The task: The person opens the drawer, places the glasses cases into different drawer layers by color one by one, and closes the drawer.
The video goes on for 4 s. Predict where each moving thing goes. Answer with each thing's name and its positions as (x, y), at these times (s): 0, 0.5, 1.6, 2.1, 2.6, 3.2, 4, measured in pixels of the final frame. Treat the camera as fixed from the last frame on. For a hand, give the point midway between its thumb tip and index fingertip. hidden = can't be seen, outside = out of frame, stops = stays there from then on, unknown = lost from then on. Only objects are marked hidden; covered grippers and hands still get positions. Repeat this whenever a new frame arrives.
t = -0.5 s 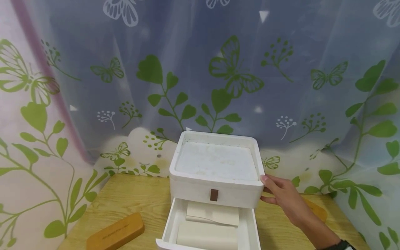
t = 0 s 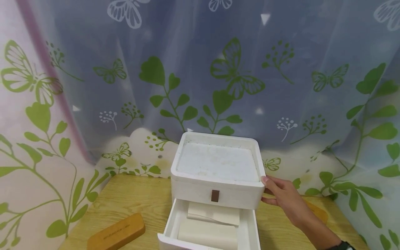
white plastic drawer with brown tab: (214, 233) (213, 230) (214, 219) (215, 216) (215, 214) stops

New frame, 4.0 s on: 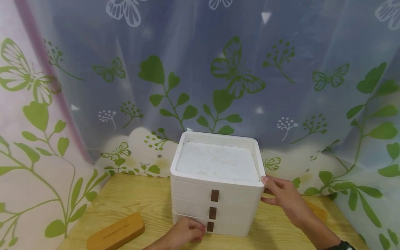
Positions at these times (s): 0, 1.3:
left hand: (204, 228) (214, 226)

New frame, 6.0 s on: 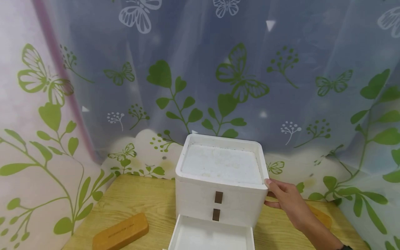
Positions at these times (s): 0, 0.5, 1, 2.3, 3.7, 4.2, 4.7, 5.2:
orange-brown glasses case: (121, 232) (121, 232) (121, 232) (121, 232) (126, 230) (129, 225) (137, 221) (150, 215)

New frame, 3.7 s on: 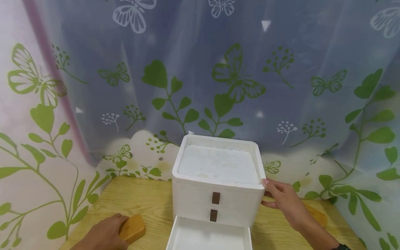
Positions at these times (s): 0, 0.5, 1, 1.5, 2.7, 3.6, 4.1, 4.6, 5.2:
orange-brown glasses case: (122, 233) (125, 228) (131, 225) (143, 219) (186, 227) (202, 233) (206, 239) (212, 240) (213, 238)
left hand: (132, 227) (135, 220) (143, 218) (154, 214) (195, 223) (208, 231) (210, 240) (216, 242) (218, 237)

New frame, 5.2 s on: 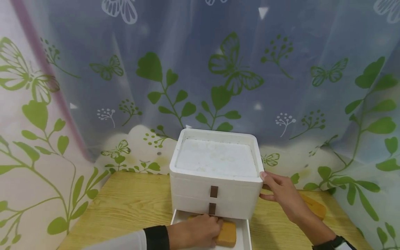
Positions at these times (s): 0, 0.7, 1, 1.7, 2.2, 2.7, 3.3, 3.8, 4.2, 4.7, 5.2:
orange-brown glasses case: (309, 204) (309, 204) (309, 204) (309, 204) (309, 204) (309, 204) (309, 204) (309, 204) (299, 203) stops
left hand: (217, 230) (219, 227) (222, 229) (201, 172) (180, 154) stops
right hand: (256, 169) (256, 169) (256, 169) (256, 169) (256, 169) (255, 169) (263, 171) (278, 179) (283, 186) (289, 190) (293, 197)

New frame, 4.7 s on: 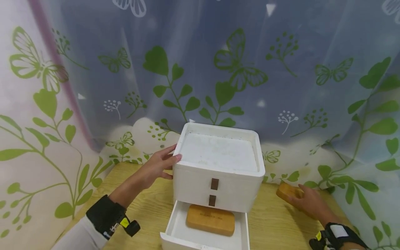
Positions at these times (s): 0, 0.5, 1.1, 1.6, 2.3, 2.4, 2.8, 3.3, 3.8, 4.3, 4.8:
orange-brown glasses case: (298, 198) (298, 199) (300, 206) (298, 207) (291, 209) (290, 209) (287, 216) (279, 226) (252, 230) (229, 228) (215, 226)
right hand: (288, 188) (292, 194) (296, 207) (294, 203) (287, 202) (286, 203) (283, 209) (277, 218) (251, 223) (230, 222) (220, 221)

